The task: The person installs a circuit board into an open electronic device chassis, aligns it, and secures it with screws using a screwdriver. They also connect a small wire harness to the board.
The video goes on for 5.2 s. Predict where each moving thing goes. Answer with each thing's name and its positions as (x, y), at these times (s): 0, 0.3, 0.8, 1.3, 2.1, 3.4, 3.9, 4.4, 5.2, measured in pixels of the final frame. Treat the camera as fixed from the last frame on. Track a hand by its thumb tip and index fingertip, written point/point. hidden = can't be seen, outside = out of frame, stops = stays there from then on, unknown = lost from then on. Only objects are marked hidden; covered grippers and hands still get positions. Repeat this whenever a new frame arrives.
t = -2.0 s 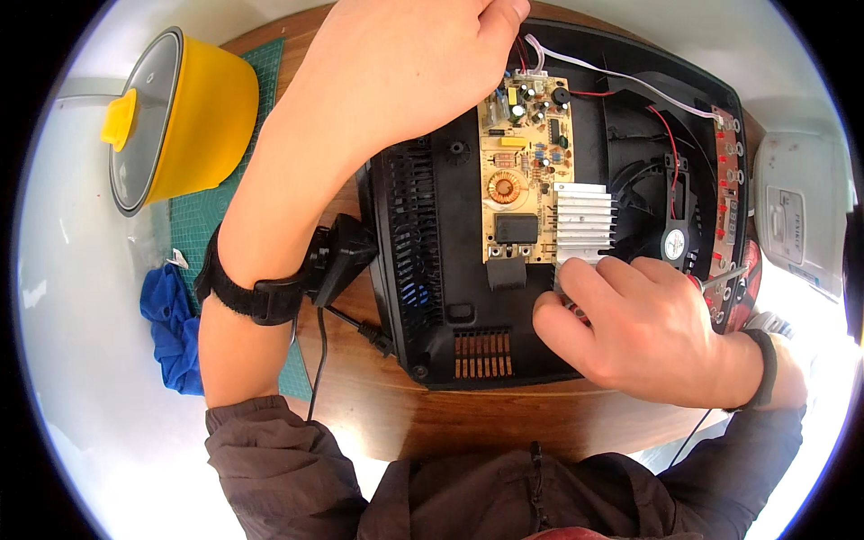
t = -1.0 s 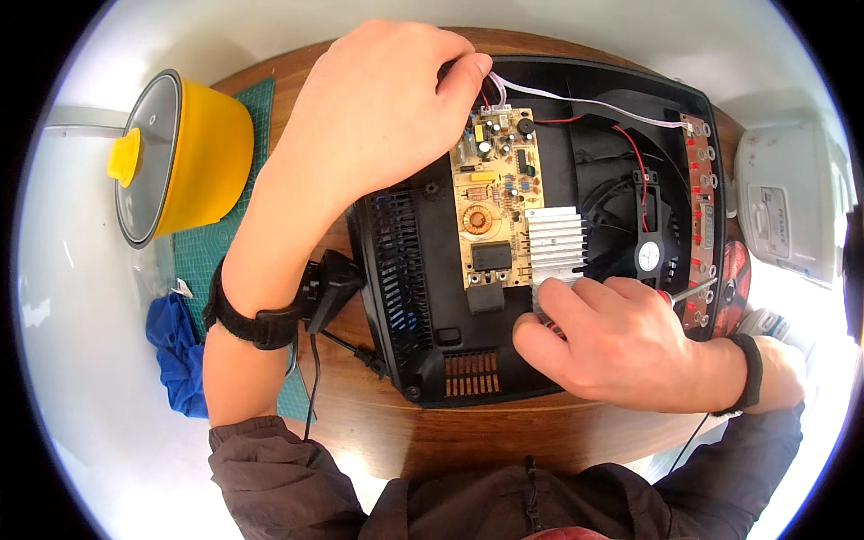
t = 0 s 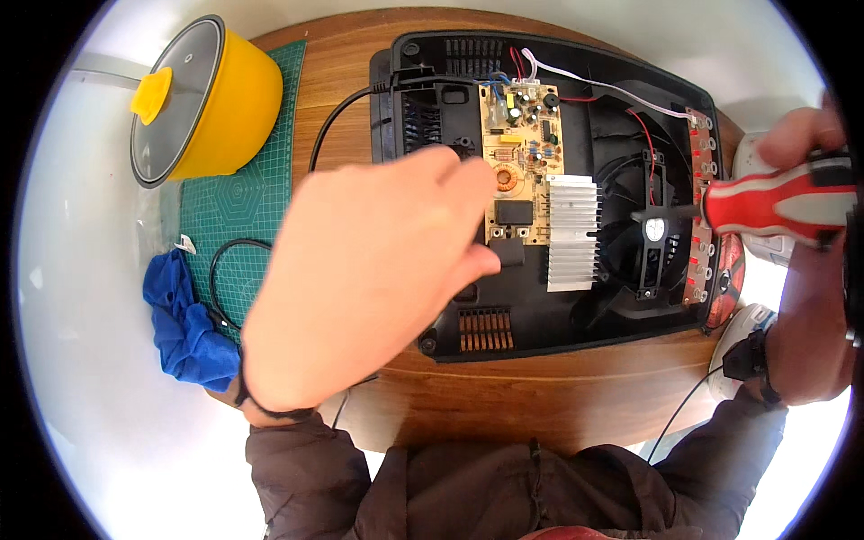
stars-and-stripes screwdriver: (756, 205) (652, 267) (598, 237) (600, 242) (567, 256) (550, 264) (748, 256) (721, 282) (739, 256)
left hand: (473, 254)/(459, 205) (495, 281)/(469, 233) (496, 273)/(457, 255) (495, 281)/(473, 239) (493, 279)/(457, 257) (508, 258)/(468, 253) (499, 273)/(459, 258) stops
right hand: (671, 285)/(724, 198) (657, 344)/(749, 184) (610, 318)/(673, 154) (617, 324)/(676, 177) (590, 396)/(604, 244) (552, 330)/(556, 223) unknown

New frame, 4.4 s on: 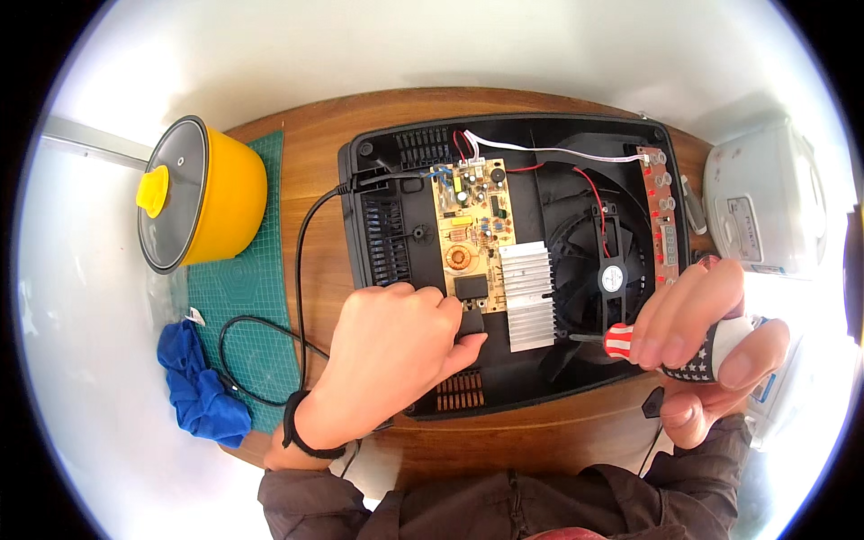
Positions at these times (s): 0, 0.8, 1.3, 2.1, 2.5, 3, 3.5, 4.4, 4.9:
stars-and-stripes screwdriver: (648, 346) (647, 331) (529, 342) (505, 322) (504, 318) (663, 343) (503, 380) (620, 471) (680, 450)
small metal screw: hidden hidden hidden hidden hidden hidden hidden (557, 405) (556, 381)
left hand: (468, 343)/(430, 334) (467, 340)/(431, 333) (471, 333)/(434, 330) (469, 337)/(438, 318) (469, 342)/(433, 326) (398, 274)/(442, 256) (321, 277)/(468, 216) (526, 402)/(574, 385) (538, 379)/(551, 360)
right hand: (643, 452)/(724, 381) (722, 412)/(776, 338) (564, 391)/(599, 387) (553, 370)/(541, 318) (559, 380)/(607, 275) (699, 437)/(804, 291) (479, 367)/(468, 379) (567, 397)/(597, 460) (713, 466)/(786, 387)

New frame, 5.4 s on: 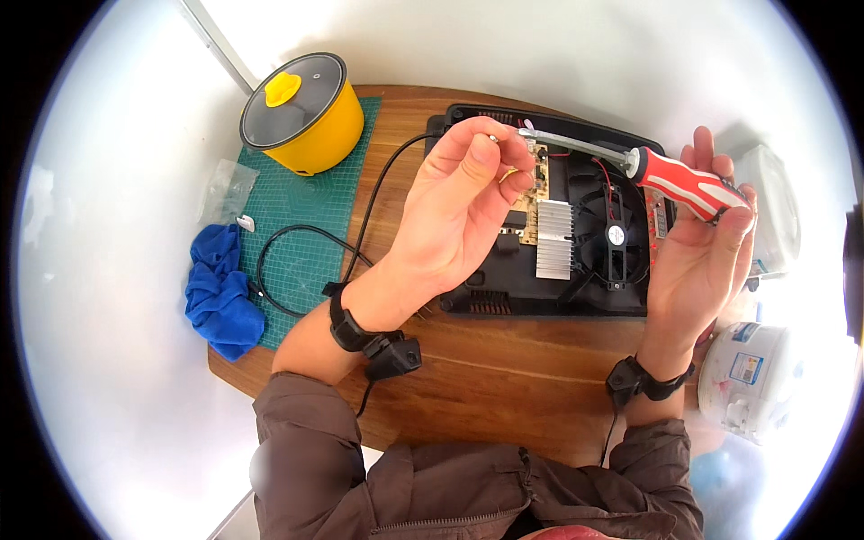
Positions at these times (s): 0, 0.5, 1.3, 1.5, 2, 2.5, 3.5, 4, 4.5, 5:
stars-and-stripes screwdriver: (655, 171) (628, 169) (658, 210) (661, 207) (680, 224) (682, 223) (660, 95) (623, 92) (612, 99) (610, 101)
small metal screw: (494, 138) (488, 141) (536, 186) (541, 189) (561, 203) (565, 205) (595, 125) hidden hidden hidden
left hand: (476, 143)/(498, 134) (467, 129)/(480, 114) (523, 197)/(530, 175) (524, 201)/(527, 187) (537, 214)/(541, 181) (529, 217)/(539, 198) (575, 127)/(580, 106) (546, 147)/(549, 139) (544, 143)/(548, 132) (538, 143)/(540, 134)
right hand: (753, 219)/(738, 177) (723, 195)/(714, 168) (697, 229)/(728, 182) (703, 221)/(728, 178) (766, 255)/(772, 200) (770, 252)/(771, 190) (691, 74)/(700, 46) (615, 79)/(628, 55) (614, 99)/(614, 69) unknown

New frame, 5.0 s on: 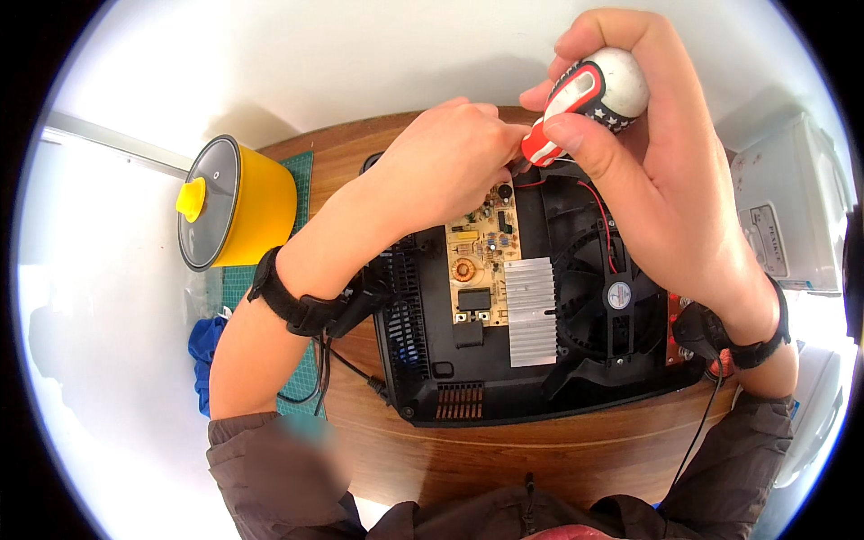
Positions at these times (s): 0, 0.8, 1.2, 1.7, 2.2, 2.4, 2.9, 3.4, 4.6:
stars-and-stripes screwdriver: (579, 117) (574, 121) (569, 118) (534, 116) (528, 103) (518, 108) (523, 140) (519, 152) (523, 139)
left hand: (501, 170)/(499, 158) (503, 169)/(509, 159) (501, 174)/(504, 151) (500, 166)/(494, 138) (520, 152)/(513, 107) (527, 145)/(512, 112) (463, 138)/(483, 93) (392, 245)/(367, 193) (402, 243)/(399, 205)

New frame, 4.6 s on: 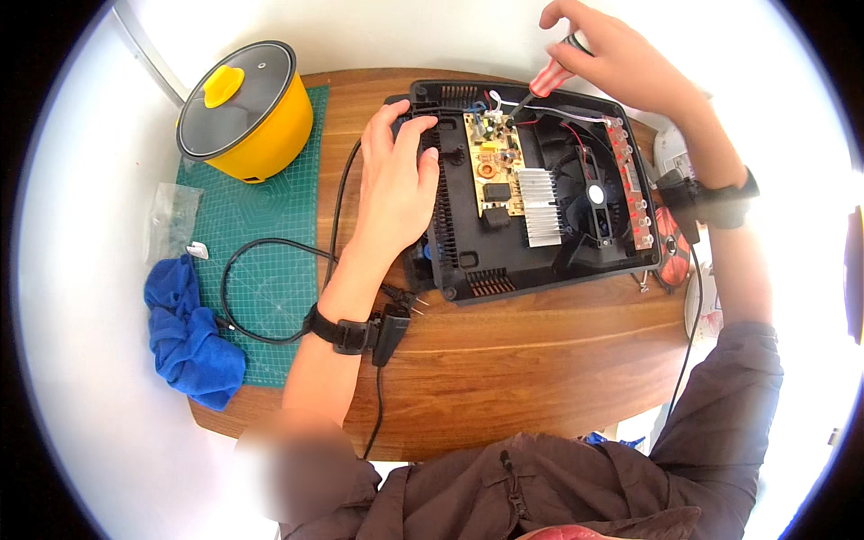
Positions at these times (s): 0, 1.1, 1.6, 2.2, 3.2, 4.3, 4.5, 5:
stars-and-stripes screwdriver: (548, 78) (554, 77) (540, 70) (547, 69) (581, 49) (564, 166) (565, 169) (570, 176)
left hand: (429, 153)/(433, 122) (430, 153)/(436, 123) (431, 153)/(435, 124) (428, 150)/(433, 121) (423, 151)/(431, 124) (476, 247)/(487, 192) (480, 246)/(490, 193) (480, 237)/(483, 215)
right hand: (555, 42)/(559, 29) (551, 37)/(559, 20) (561, 51)/(555, 30) (560, 42)/(575, 39) (612, 25)/(621, 23) (603, 189)/(598, 138) (608, 190)/(601, 134) (627, 192)/(610, 135)

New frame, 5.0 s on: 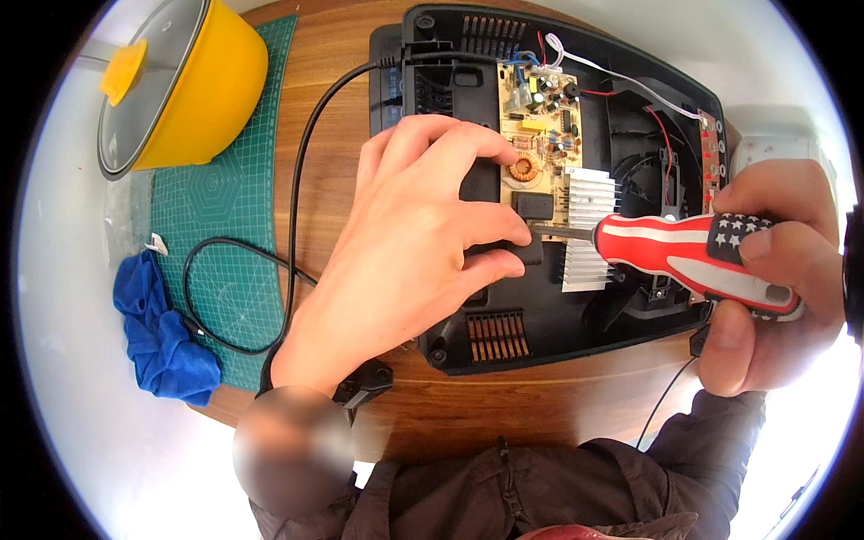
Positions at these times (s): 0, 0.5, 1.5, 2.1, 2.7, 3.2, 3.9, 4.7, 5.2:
stars-and-stripes screwdriver: (661, 248) (659, 249) (641, 277) (629, 262) (630, 244) (627, 260) (627, 300) (832, 338) (605, 379)
small silver terminal screw: (536, 229) (533, 231) (535, 234) (531, 234) (540, 231) (535, 233) (539, 243) (644, 193) (498, 334)
left hand: (497, 267)/(506, 239) (498, 274)/(514, 254) (486, 286)/(519, 254) (485, 282)/(517, 251) (478, 271)/(521, 239) (482, 256)/(516, 227) (483, 255)/(518, 226) (467, 244)/(510, 216) (470, 243)/(511, 224)
right hand: (727, 305)/(760, 238) (704, 306)/(749, 235) (670, 313)/(656, 195) (625, 288)/(654, 189) (649, 223)/(686, 155) (650, 235)/(690, 160) (668, 303)/(689, 190) unknown

